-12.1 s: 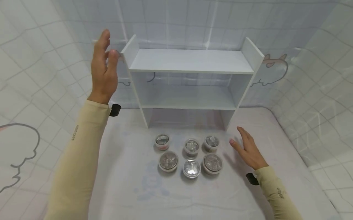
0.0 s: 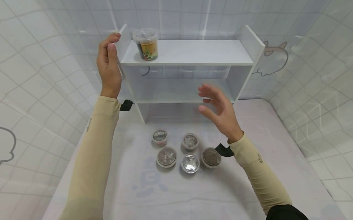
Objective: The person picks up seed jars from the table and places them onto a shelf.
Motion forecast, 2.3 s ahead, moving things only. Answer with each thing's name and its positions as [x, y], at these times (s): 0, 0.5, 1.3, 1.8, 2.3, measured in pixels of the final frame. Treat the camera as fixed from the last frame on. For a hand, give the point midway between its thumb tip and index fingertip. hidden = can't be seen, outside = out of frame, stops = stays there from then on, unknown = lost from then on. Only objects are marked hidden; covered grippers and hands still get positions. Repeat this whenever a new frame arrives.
right hand: [197, 96] [203, 114] [215, 135] [214, 146] [210, 153]

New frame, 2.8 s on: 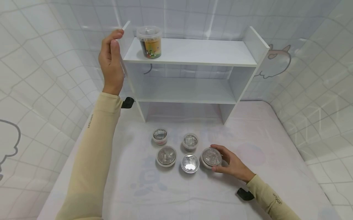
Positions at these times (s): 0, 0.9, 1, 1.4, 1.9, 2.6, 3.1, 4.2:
wide clear jar of yellow seeds: [211, 158] [211, 158] [211, 158] [211, 158] [211, 157] [212, 150] [212, 146] [212, 124]
right hand: [208, 158] [208, 159] [208, 159] [207, 159] [207, 157] [209, 150] [209, 145] [210, 123]

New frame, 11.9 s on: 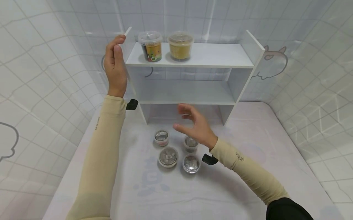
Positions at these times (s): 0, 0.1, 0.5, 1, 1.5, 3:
right hand: [172, 116] [171, 121] [168, 134] [164, 145] [164, 151] [161, 157]

